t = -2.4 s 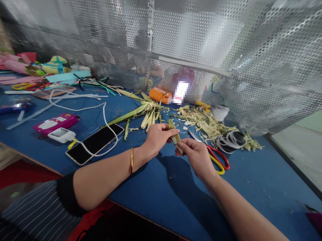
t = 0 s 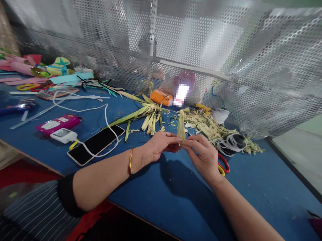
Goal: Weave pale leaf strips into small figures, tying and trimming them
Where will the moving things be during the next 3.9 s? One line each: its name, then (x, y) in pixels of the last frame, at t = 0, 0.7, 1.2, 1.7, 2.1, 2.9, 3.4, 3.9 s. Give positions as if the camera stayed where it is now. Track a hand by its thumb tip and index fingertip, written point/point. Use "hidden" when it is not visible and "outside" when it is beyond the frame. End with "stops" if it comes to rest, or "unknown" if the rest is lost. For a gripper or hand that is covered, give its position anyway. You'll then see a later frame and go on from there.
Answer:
pale green leaf strip: (181, 130) (187, 132) (186, 132) (182, 131) (181, 132) (185, 131) (193, 130) (193, 131)
right hand: (185, 145)/(180, 145) (185, 141)/(188, 145) (185, 141)/(190, 140) (187, 143)/(182, 143) (187, 144)/(183, 144) (187, 141)/(189, 142) (189, 138)/(193, 136) (188, 139)/(192, 137)

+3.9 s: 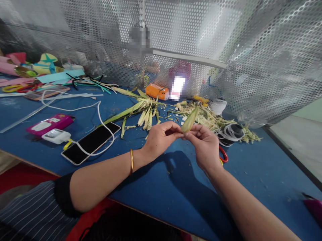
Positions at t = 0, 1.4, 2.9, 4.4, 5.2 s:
pale green leaf strip: (189, 123) (185, 125) (182, 122) (181, 125) (180, 124)
right hand: (184, 132)/(188, 130) (181, 133)/(185, 132) stops

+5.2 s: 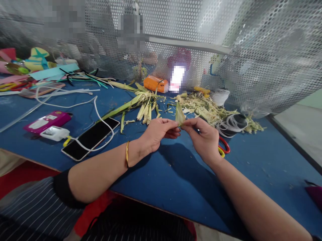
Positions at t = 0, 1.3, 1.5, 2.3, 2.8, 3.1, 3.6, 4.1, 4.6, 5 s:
left hand: (180, 123)/(179, 128) (181, 124)/(179, 127) (181, 125)/(179, 127) (183, 126)/(182, 127) (181, 124)/(180, 127) (181, 124)/(182, 125) (181, 125)/(182, 127) (184, 126)/(180, 128) (174, 126)/(177, 127) (181, 125)/(177, 126)

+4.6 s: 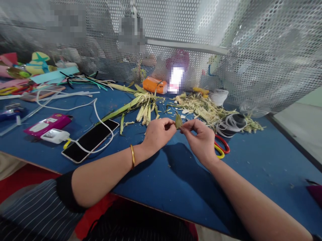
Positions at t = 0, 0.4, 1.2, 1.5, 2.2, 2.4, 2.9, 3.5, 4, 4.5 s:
left hand: (173, 127)/(176, 128) (180, 126)/(176, 127) (174, 126)/(175, 128) (172, 127)/(175, 128) (174, 128)/(178, 128) (178, 127)/(179, 130) (180, 129)/(179, 130) (176, 125)/(178, 127) (176, 127)/(179, 127) (176, 129)/(179, 128)

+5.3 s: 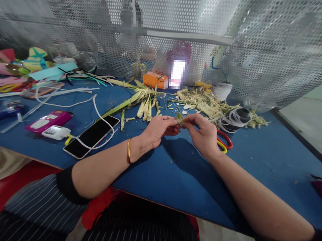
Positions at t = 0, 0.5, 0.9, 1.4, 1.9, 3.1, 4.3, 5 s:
pale green leaf strip: (180, 119) (182, 120) (181, 120) (181, 120) (182, 121) (181, 123) (171, 111) (173, 113)
scissors with red and yellow handles: (218, 138) (218, 138) (218, 138) (218, 138) (218, 138) (218, 138) (198, 137) (194, 142)
left hand: (180, 122)/(180, 123) (181, 122)/(181, 122) (181, 122)/(182, 124) (181, 121)/(182, 122) (183, 123)/(184, 125) (179, 122)/(178, 123) (169, 111)/(170, 111) (172, 114)/(174, 114)
right hand: (185, 123)/(183, 124) (184, 122)/(185, 118) (184, 121)/(184, 120) (184, 122)/(183, 123) (184, 120)/(182, 121) (188, 122)/(187, 127) (195, 144)/(189, 130) (186, 144)/(183, 137)

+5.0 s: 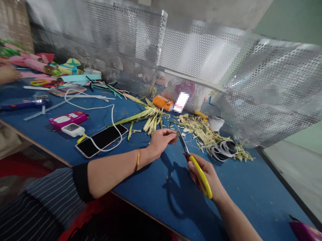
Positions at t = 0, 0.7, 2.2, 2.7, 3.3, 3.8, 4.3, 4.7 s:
pale green leaf strip: (177, 133) (176, 133) (183, 144) (186, 163) (190, 154) (184, 147) (180, 140) (179, 135)
scissors with red and yellow handles: (192, 161) (192, 161) (190, 167) (192, 167) (192, 167) (191, 166) (195, 166) (203, 152)
left hand: (176, 134)/(177, 134) (175, 134)/(176, 134) (183, 143)/(183, 137) (187, 162)/(193, 154) (192, 156)/(191, 155) (187, 150)/(187, 150) (180, 140)/(180, 140) (180, 137)/(179, 136)
right hand: (185, 161)/(182, 156) (185, 162)/(183, 157) (193, 160)/(193, 163) (186, 163)/(186, 164) (192, 156)/(193, 157) (190, 166)/(192, 165) (199, 171)/(197, 160) (195, 161)/(197, 148)

